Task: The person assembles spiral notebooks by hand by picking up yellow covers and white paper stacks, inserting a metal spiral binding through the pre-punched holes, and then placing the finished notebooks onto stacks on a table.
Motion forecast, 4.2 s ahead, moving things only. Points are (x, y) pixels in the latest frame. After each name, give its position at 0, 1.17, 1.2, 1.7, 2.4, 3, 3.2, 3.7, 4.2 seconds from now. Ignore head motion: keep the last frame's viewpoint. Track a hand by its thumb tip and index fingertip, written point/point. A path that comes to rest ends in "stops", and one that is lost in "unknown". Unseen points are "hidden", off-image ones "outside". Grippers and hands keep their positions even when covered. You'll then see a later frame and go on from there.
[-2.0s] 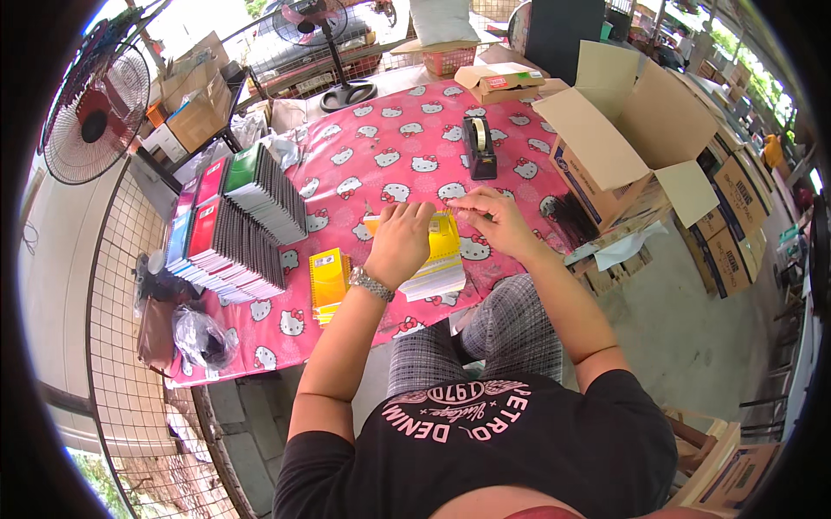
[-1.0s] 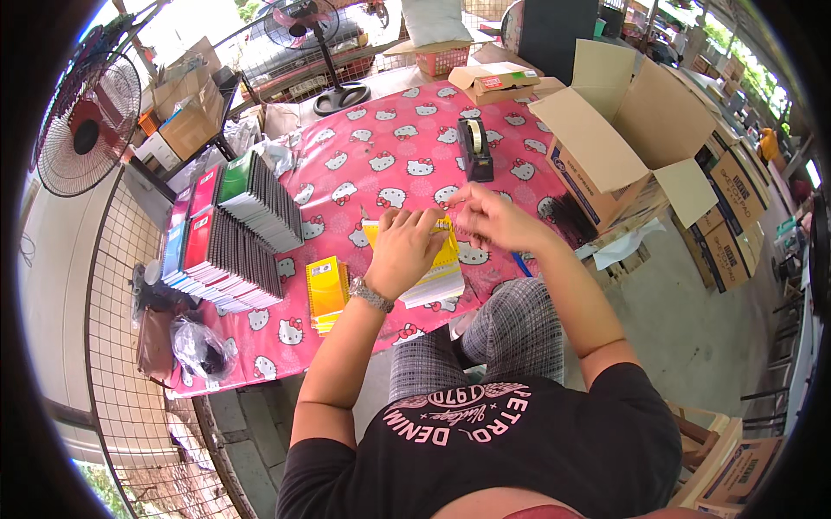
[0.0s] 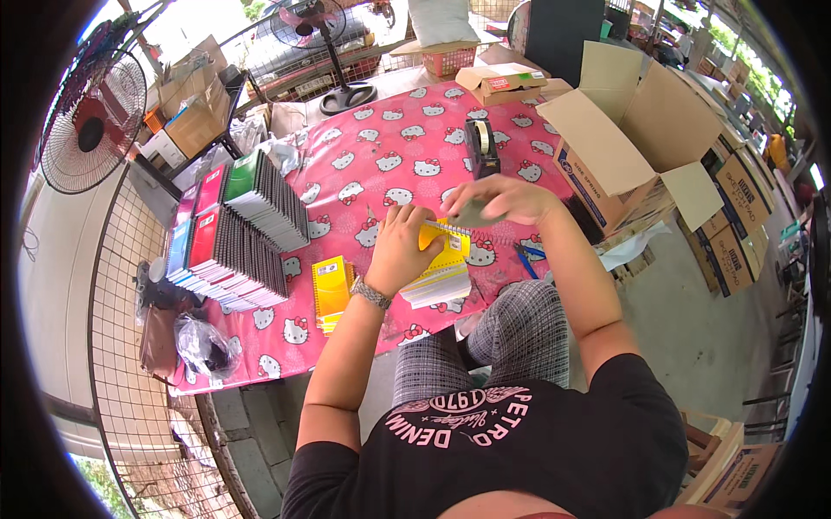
blue-handled pliers: (526, 257) (526, 257) (526, 257) (460, 253) (436, 262) (515, 263) stops
dark green rubber pad: (475, 213) (503, 223) (503, 223) (503, 223) (503, 223) (503, 223) (503, 223) (503, 223) hidden
yellow notebook: (434, 243) (431, 229) (431, 227) (438, 227) (445, 219) (337, 284) stops
yellow notebook: hidden (425, 257) (425, 257) (425, 257) (425, 257) (425, 257) (425, 257) (431, 239) (430, 235)
metal spiral coil: (470, 235) (429, 211) (429, 209) (436, 207) (440, 207) (375, 249) (357, 262) (319, 288) (319, 288)
metal spiral coil: hidden hidden hidden hidden hidden hidden hidden (550, 211) (467, 207)
left hand: (439, 241)/(431, 218) (401, 224)/(398, 222) (405, 223)/(402, 222) (416, 226)/(408, 219) (410, 232)/(409, 223) (331, 244)/(326, 242) (341, 264)/(334, 248) (433, 265)/(439, 253) (437, 220)/(432, 212)
right hand: (482, 214)/(455, 213) (493, 249)/(508, 211) (501, 254)/(514, 217) (471, 269)/(472, 228) (437, 270)/(437, 235) (515, 259)/(514, 232) (550, 228)/(558, 215) (543, 211)/(538, 196) (469, 211)/(457, 197)

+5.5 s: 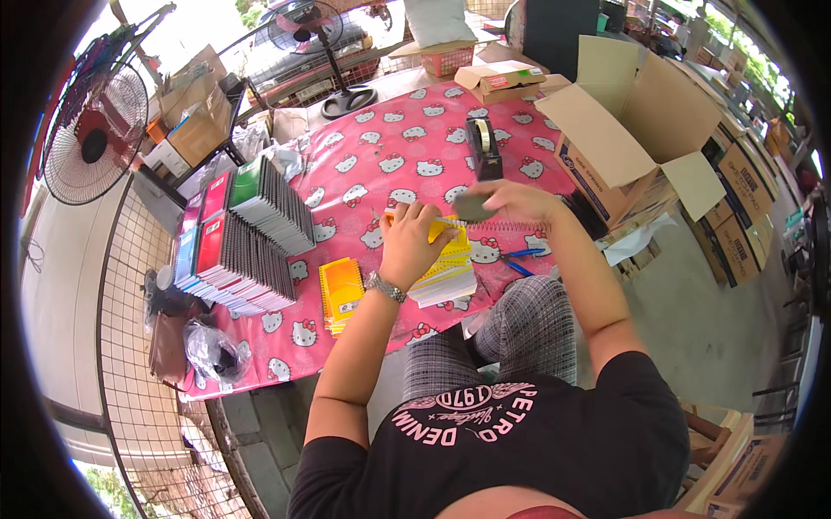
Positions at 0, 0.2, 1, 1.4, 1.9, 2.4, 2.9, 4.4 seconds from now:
blue-handled pliers: (519, 259) (519, 259) (519, 259) (519, 259) (517, 248) (421, 247) (462, 223) (498, 262)
dark green rubber pad: (474, 206) (480, 207) (443, 205) (507, 211) (522, 228) stops
yellow notebook: (431, 237) (436, 237) (435, 239) (444, 231) (435, 217) (436, 211) (365, 216) (335, 288)
metal spiral coil: (491, 226) (484, 226) (459, 226) (442, 211) (431, 202) (431, 200) (348, 210) (320, 292)
left hand: (452, 233)/(434, 219) (458, 235)/(439, 215) (429, 229)/(415, 211) (425, 219)/(415, 206) (415, 217)/(406, 207) (407, 226)/(404, 218) (349, 244)/(345, 236) (442, 228)/(437, 216)
right hand: (494, 202)/(463, 193) (501, 200)/(469, 190) (471, 197)/(442, 189) (500, 225)/(504, 206) (525, 256)/(518, 229) (442, 263)/(433, 222) (469, 234)/(460, 211) (477, 218)/(471, 208)

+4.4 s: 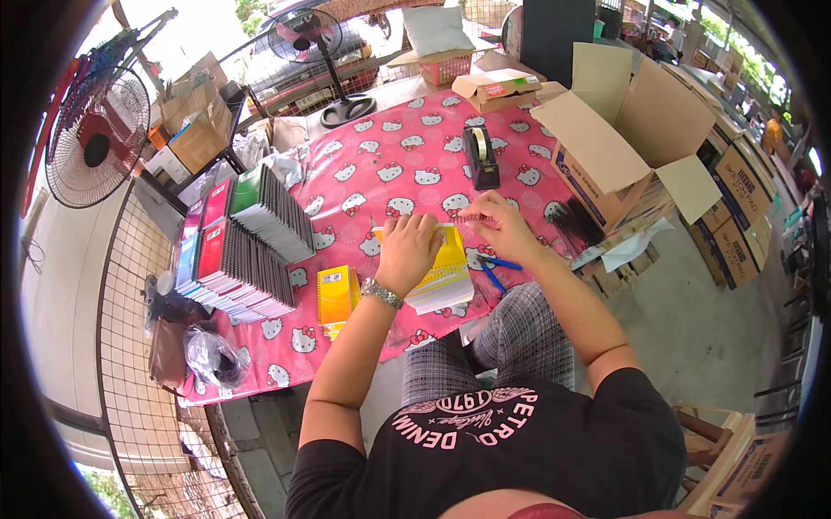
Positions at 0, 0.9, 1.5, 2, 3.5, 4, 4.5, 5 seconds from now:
blue-handled pliers: (493, 269) (493, 269) (493, 269) (493, 269) (512, 222) (431, 250) (424, 255) (505, 256)
dark green rubber pad: (515, 234) (515, 234) (472, 219) (469, 219) (517, 225) stops
yellow notebook: (427, 245) (422, 252) (438, 246) (433, 251) (431, 226) (432, 224) (432, 223) (342, 293)
metal spiral coil: (475, 221) (477, 237) (482, 245) (472, 239) (427, 209) (431, 210) (428, 210) hidden
left hand: (437, 235)/(433, 224) (452, 245)/(448, 235) (453, 251)/(440, 234) (451, 252)/(437, 231) (410, 225)/(406, 220) (408, 227)/(401, 220) (401, 237)/(400, 227) (336, 252)/(331, 251)
right hand: (472, 225)/(466, 215) (487, 222)/(482, 213) (492, 227)/(465, 217) (489, 219)/(459, 208) (504, 236)/(508, 216) (446, 275)/(438, 232) (433, 275)/(422, 241) (503, 266)/(500, 236)

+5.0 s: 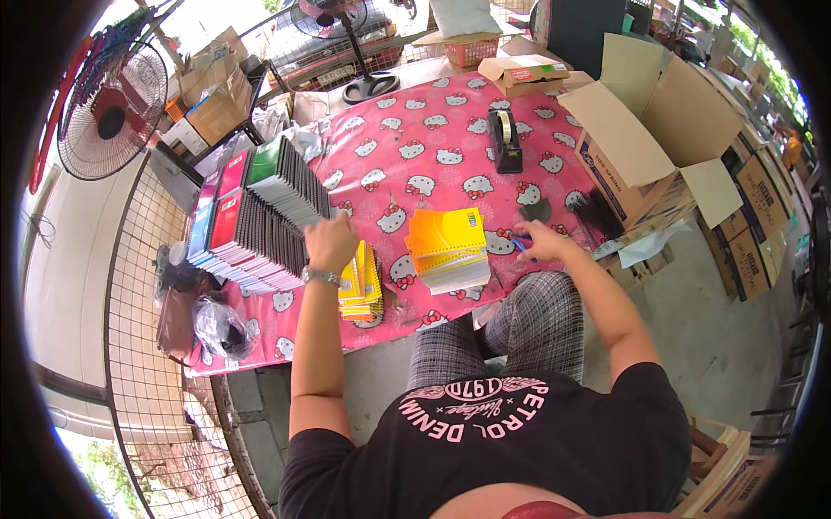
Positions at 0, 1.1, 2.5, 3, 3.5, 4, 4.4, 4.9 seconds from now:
blue-handled pliers: (519, 241) (519, 251) (519, 251) (519, 251) (519, 251) (519, 251) (511, 248) (513, 208)
dark green rubber pad: (535, 210) (535, 210) (500, 186) (500, 207) (482, 196) (513, 198) (522, 219) (522, 219)
yellow notebook: (447, 231) (445, 229) (430, 230) (439, 233) (443, 233) (450, 229) (446, 215) (455, 212)
metal spiral coil: hidden (486, 204) (481, 225) (476, 225) (454, 214) (455, 209) (446, 198) (452, 198)
left hand: (348, 228)/(343, 227) (451, 217)/(447, 206) (456, 229)/(448, 214) (462, 234)/(450, 212) (440, 223)/(434, 203) (433, 215)/(429, 200) (412, 205)/(413, 208) (424, 212)/(420, 207)
right hand: (517, 251)/(515, 221) (479, 209)/(473, 196) (501, 197)/(487, 183) (497, 213)/(468, 201) (475, 209)/(453, 195) (493, 216)/(499, 199) (510, 272)/(513, 242) (514, 223)/(509, 201)

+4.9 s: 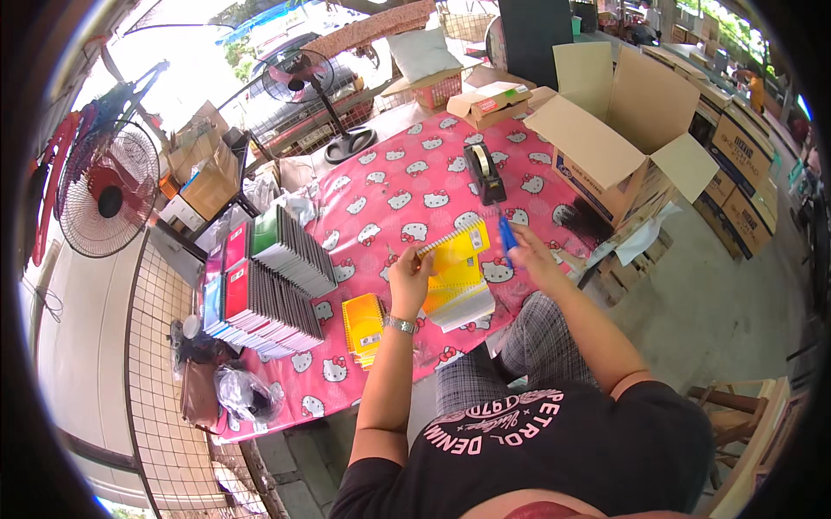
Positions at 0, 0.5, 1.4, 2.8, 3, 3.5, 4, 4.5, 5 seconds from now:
blue-handled pliers: (506, 234) (445, 283) (531, 272) stops
dark green rubber pad: (519, 243) (519, 243) (519, 243) (519, 243) (519, 243) (519, 243) (483, 240) (482, 238) (470, 230)
yellow notebook: (456, 248) (438, 234) (363, 314) stops
metal spiral coil: (451, 236) (434, 228) (377, 313) stops
metal spiral coil: hidden hidden hidden (485, 247) (486, 246) (492, 250) (479, 258) (467, 256) (450, 255)
left hand: (427, 253)/(422, 249) (417, 257)/(413, 248) (351, 335)/(340, 328) (462, 256)/(458, 251) (463, 256)/(461, 248) (460, 263)/(456, 254) (460, 265)/(447, 252) (451, 266)/(442, 251) (430, 264)/(428, 251)
right hand: (512, 248)/(503, 228) (458, 306)/(447, 260) (536, 261)/(537, 244) (495, 248)/(488, 244) (485, 249)/(482, 243) (487, 243)/(476, 236) (482, 236)/(469, 246) (472, 236)/(465, 245) (458, 236)/(447, 243)

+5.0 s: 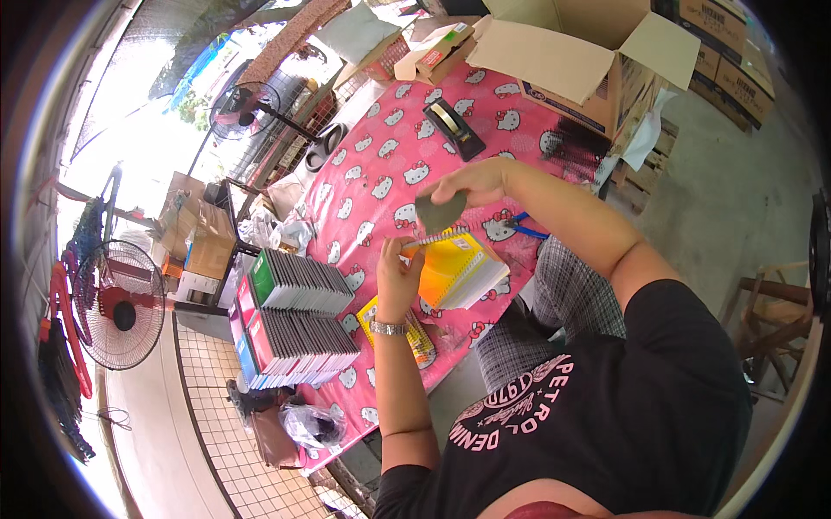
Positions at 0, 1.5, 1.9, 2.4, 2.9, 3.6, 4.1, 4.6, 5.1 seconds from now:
blue-handled pliers: (525, 226) (448, 262) (441, 265) (518, 211) (528, 223) stops
dark green rubber pad: (440, 210) (504, 190) stops
yellow notebook: (438, 254) (440, 217) (424, 217) (369, 327) (388, 324) (390, 314) (389, 314) (371, 317) (358, 262)
metal spiral coil: (436, 237) (427, 215) (414, 218) (406, 275) (401, 316) (399, 304) (399, 303) (382, 305) (372, 241)
stack of yellow spiral notebooks: (390, 331) (390, 331) (390, 331) (390, 331) (390, 331) (392, 330) (392, 330) (375, 331) (358, 278)
left hand: (420, 254)/(412, 242) (417, 247)/(415, 245) (405, 258)/(398, 249) (350, 290)/(350, 288) (376, 324)/(383, 324) (380, 308)/(370, 312) (375, 310)/(384, 318) (365, 311)/(357, 313) (352, 274)/(335, 255)
right hand: (431, 220)/(427, 228) (469, 274)/(449, 235) (455, 281)/(432, 256) (524, 224)/(511, 203) (420, 339)/(414, 325) (398, 323)/(398, 317) (394, 330)/(403, 319) (369, 331)/(376, 325) (376, 291)/(359, 219)

